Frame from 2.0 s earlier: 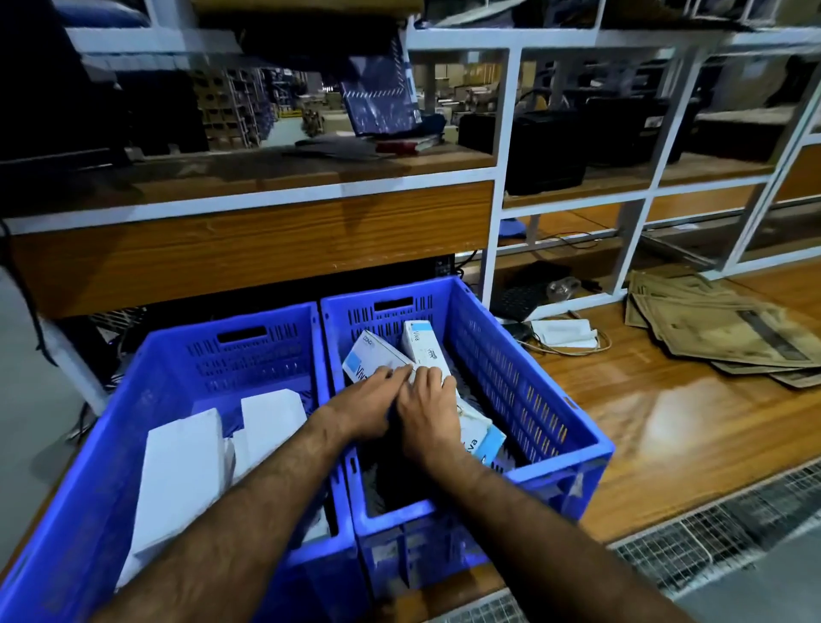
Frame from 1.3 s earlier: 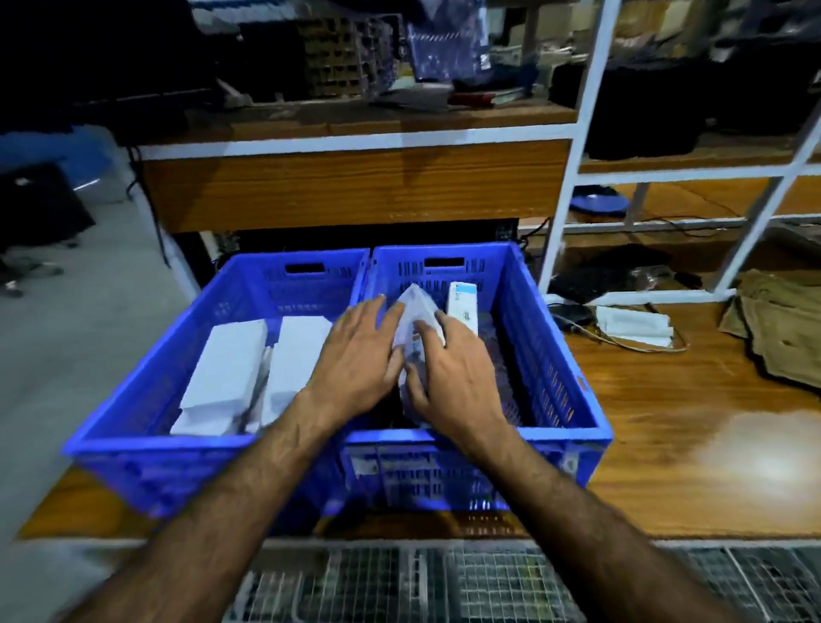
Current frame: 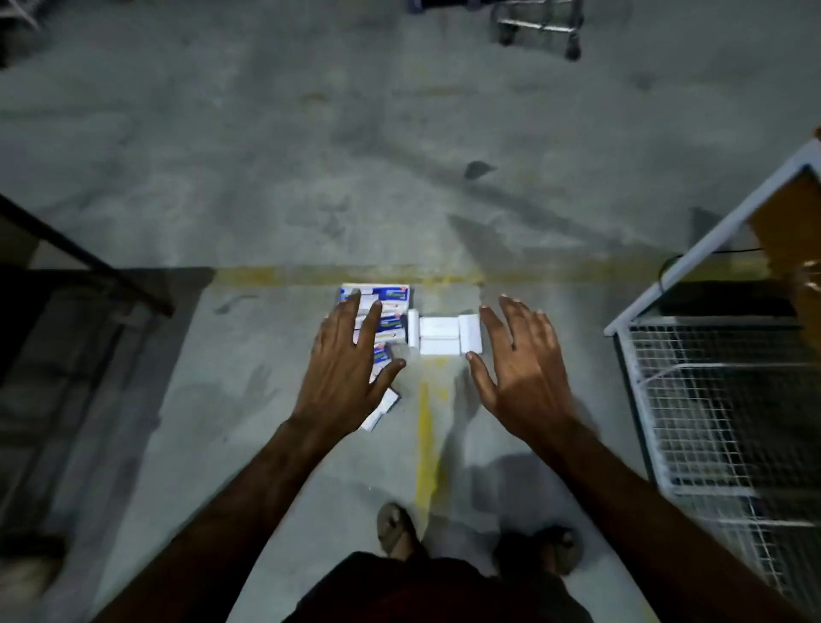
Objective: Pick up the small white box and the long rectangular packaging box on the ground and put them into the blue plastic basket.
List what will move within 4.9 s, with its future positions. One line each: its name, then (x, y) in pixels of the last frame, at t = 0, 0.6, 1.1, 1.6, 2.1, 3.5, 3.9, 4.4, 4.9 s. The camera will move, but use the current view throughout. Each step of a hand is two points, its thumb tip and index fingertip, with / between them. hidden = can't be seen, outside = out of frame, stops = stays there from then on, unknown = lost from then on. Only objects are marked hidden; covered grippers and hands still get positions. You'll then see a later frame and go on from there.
small white box: (371, 420) (371, 420) (371, 420) (359, 416) (355, 402) outside outside outside outside
small white box: (386, 401) (386, 401) (386, 401) (379, 394) (374, 389) outside outside outside outside
left hand: (400, 356)/(374, 306) (304, 387)/(271, 346) (345, 377)/(321, 364) (367, 395)/(347, 417) (359, 391)/(348, 401) (799, 219)/outside outside outside outside
right hand: (477, 349)/(493, 307) (344, 363)/(349, 326) (362, 379)/(360, 349) (374, 401)/(382, 372) (369, 394)/(382, 375) outside unknown

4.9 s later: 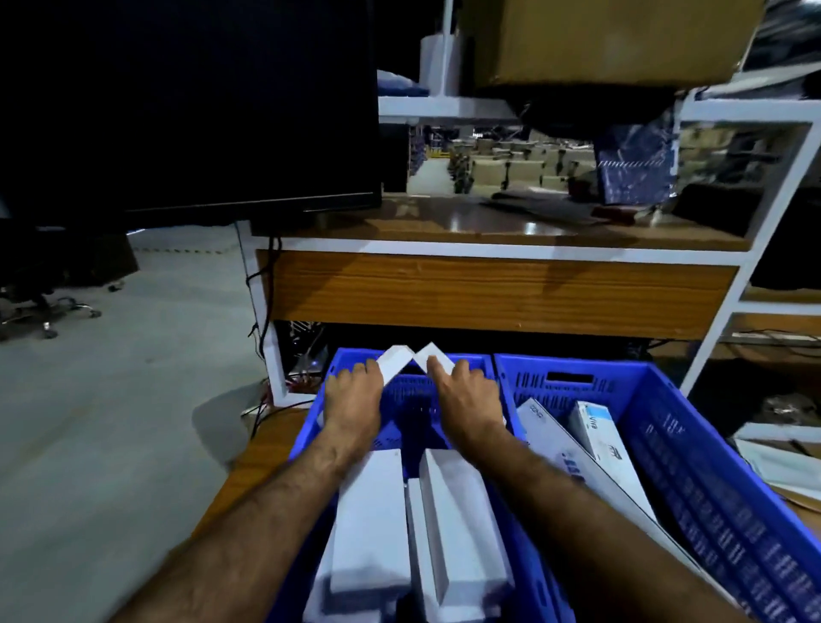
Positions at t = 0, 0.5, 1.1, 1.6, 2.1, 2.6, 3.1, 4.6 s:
small white box: (391, 364) (401, 409) (401, 424) hidden hidden hidden hidden hidden
small white box: (434, 360) (425, 404) (422, 437) hidden hidden hidden hidden hidden
left hand: (362, 397)/(367, 368) (375, 428)/(381, 404) (393, 453)/(391, 429) (405, 420)/(394, 382) (371, 621)/(323, 537) unknown
right hand: (454, 402)/(440, 351) (431, 416)/(429, 411) (424, 445)/(423, 428) (418, 429)/(433, 387) (406, 607)/(405, 505) unknown

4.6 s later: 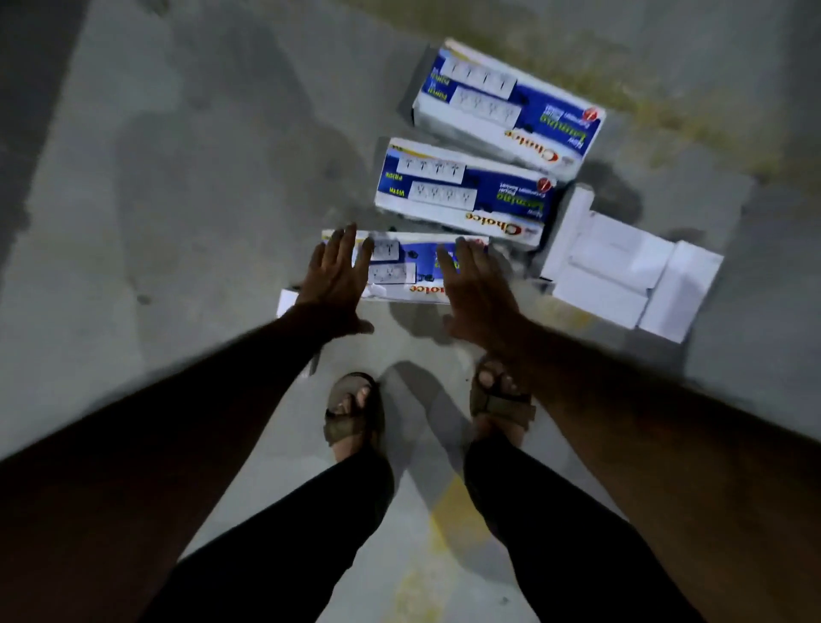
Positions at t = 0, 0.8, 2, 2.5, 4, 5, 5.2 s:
blue and white Choice extension socket box: (404, 267) (407, 222) hidden hidden hidden hidden hidden
left hand: (375, 328)/(362, 233) (323, 279)/(328, 169) unknown
right hand: (454, 320)/(451, 254) (494, 302)/(494, 158) unknown

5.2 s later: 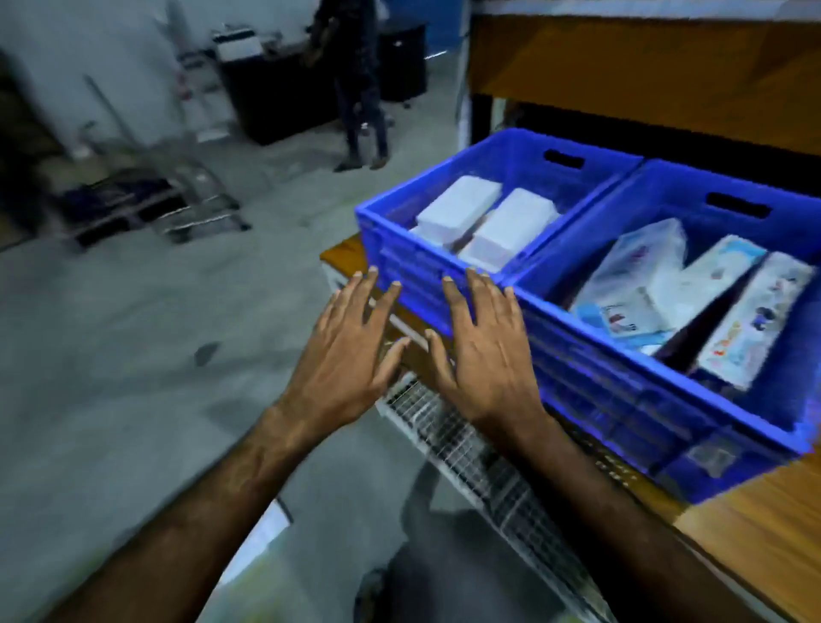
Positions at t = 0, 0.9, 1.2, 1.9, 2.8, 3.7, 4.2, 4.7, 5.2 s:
small white box: hidden (230, 534) (230, 534) (230, 534) (230, 534) (231, 529) (231, 535) (201, 525) (105, 475)
small white box: hidden (241, 556) (241, 556) (241, 556) (241, 556) (242, 548) (242, 547) (225, 525) (148, 458)
left hand: (405, 341)/(392, 288) outside outside (83, 587)/(67, 555) (232, 548)/(223, 523) (233, 549)/(227, 523) (226, 558)/(230, 539) (204, 547)/(195, 538) (107, 504)/(94, 492)
right hand: (434, 333)/(454, 284) outside/(23, 619) outside (123, 557)/(144, 524) (227, 569)/(250, 539) (228, 547)/(242, 556) (227, 552)/(241, 560) (214, 538)/(236, 533) (134, 479)/(162, 463)

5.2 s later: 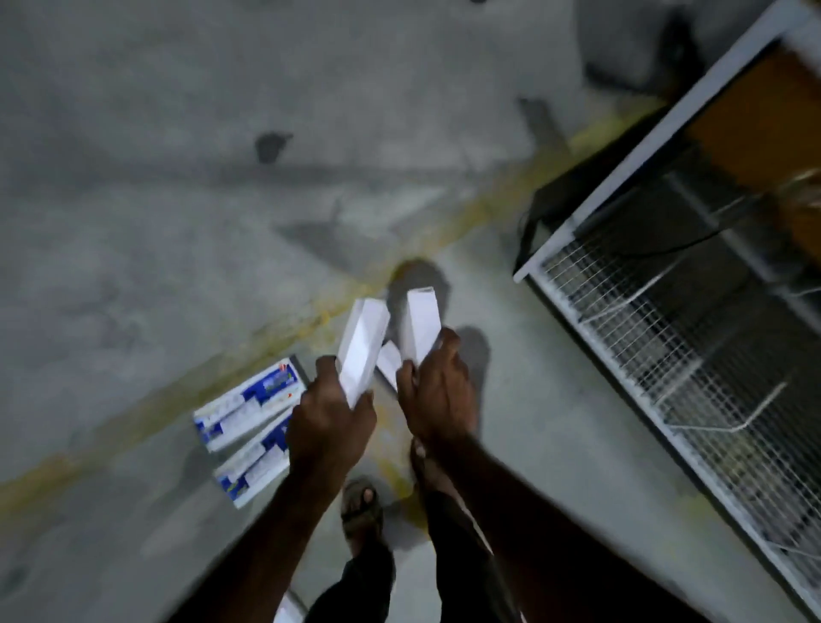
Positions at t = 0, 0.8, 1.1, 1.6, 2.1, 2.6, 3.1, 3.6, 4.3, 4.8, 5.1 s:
small white box: (362, 347) hidden hidden hidden outside outside outside hidden hidden hidden hidden
small white box: (421, 328) hidden hidden hidden outside outside outside hidden hidden hidden hidden

